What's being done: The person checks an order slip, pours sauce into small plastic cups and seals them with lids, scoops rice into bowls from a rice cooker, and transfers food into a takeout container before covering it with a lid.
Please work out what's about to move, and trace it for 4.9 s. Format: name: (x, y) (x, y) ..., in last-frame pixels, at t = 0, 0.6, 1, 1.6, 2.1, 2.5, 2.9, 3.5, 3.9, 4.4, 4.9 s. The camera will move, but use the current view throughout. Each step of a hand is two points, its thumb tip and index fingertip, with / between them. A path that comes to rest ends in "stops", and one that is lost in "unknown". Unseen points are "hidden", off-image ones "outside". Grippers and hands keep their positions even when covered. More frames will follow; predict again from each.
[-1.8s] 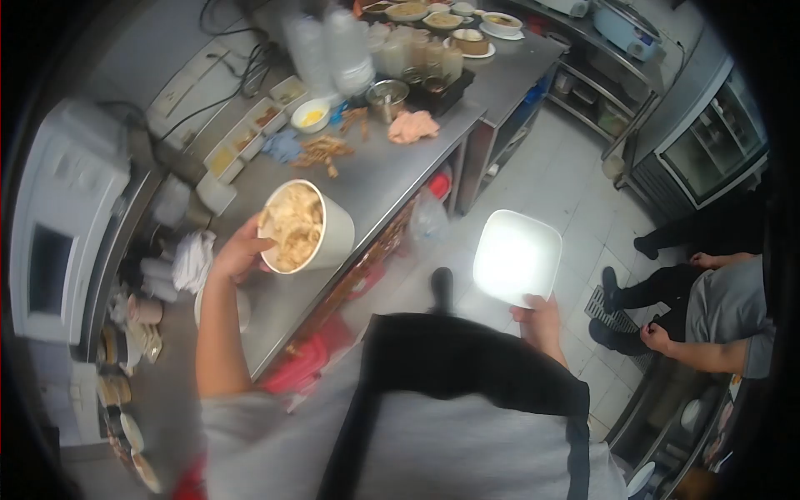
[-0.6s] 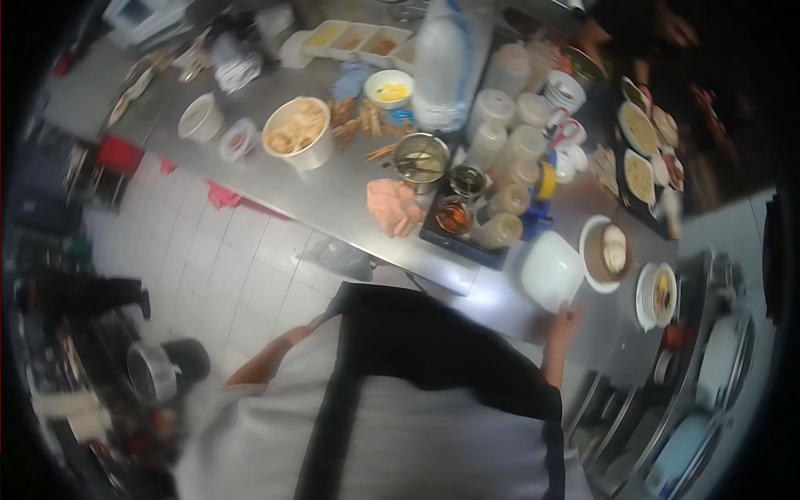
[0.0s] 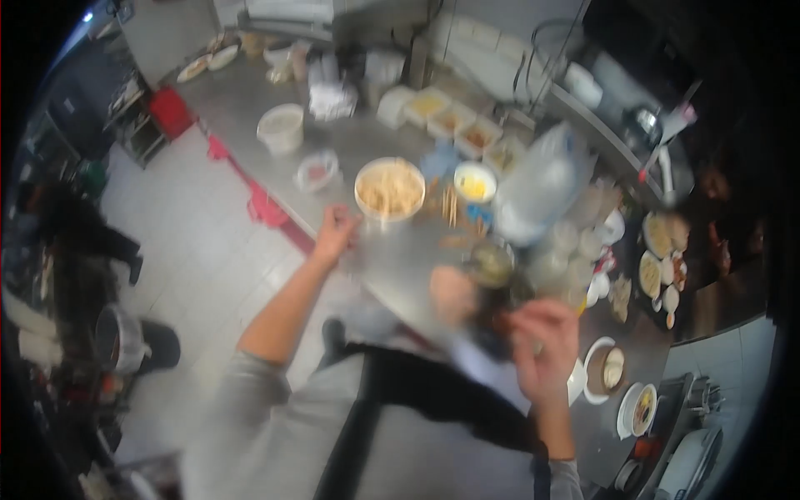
clear round plastic lids: hidden hidden hidden hidden hidden hidden hidden (295, 113) (317, 140) (371, 177) (377, 253)
left hand: (358, 226)/(347, 214) (288, 224)/(301, 209) (229, 176)/(230, 172) (229, 156)/(230, 151) (224, 153)/(223, 146) (227, 160)/(227, 152) (227, 150)/(225, 138) (288, 125)/(293, 86) (310, 155)/(314, 109) (362, 188)/(371, 137) (371, 217)/(377, 206)
right hand: (523, 330)/(518, 317) outside unknown

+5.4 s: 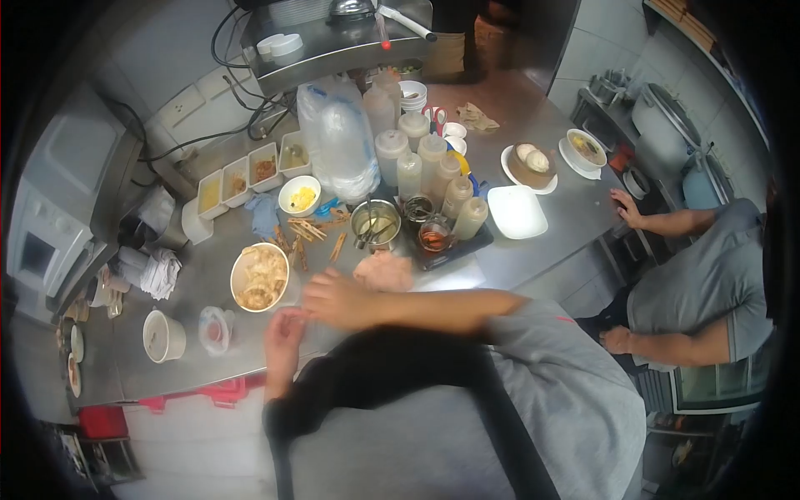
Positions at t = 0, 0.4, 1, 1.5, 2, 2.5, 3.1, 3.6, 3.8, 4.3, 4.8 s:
clear round plastic lids: (304, 319) (306, 322) (328, 294) (336, 282) (360, 264) (357, 258) (381, 184) (399, 195) (398, 189) (337, 264) (350, 290)
white round plastic lid: hidden hidden hidden hidden hidden hidden (174, 193) (345, 220) (368, 197) (334, 267) (283, 281)
left hand: (303, 319)/(303, 315) (310, 320)/(309, 317) (286, 313)/(288, 314) (311, 309)/(297, 298) unknown
right hand: (314, 320)/(313, 312) (317, 327)/(314, 322) (342, 299)/(340, 295) (335, 290)/(326, 281) (401, 238)/(384, 232) (399, 244)/(387, 223) (391, 169)/(370, 177) (427, 187)/(409, 195) (416, 177)/(401, 191) (377, 280)/(365, 273) (432, 223)/(430, 209)

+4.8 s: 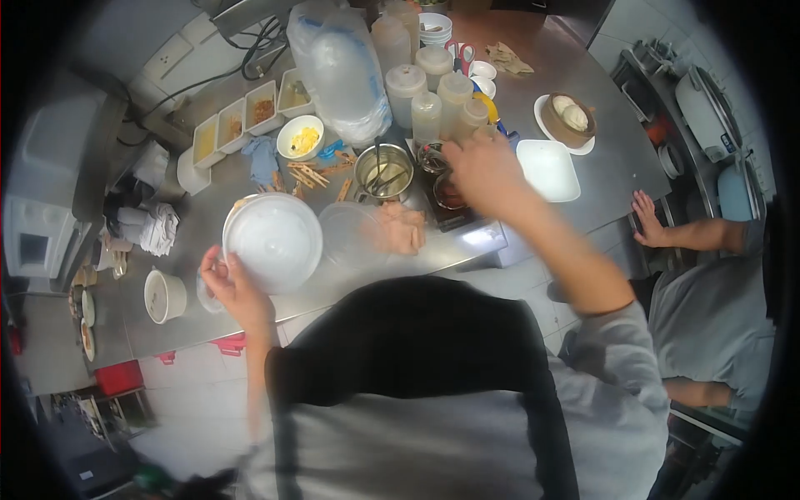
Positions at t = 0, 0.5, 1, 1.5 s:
white round plastic lid: (272, 242) (237, 267) (234, 272) (233, 285)
small metal condiment spoon: (438, 155) (453, 161) (446, 165) (450, 168)
left hand: (230, 257)/(218, 249) (198, 289)/(188, 280) (197, 294)/(186, 284) (203, 303)/(188, 297)
right hand: (449, 180)/(448, 162) (470, 172)/(463, 152) (465, 181)/(456, 160) (474, 193)/(468, 182)

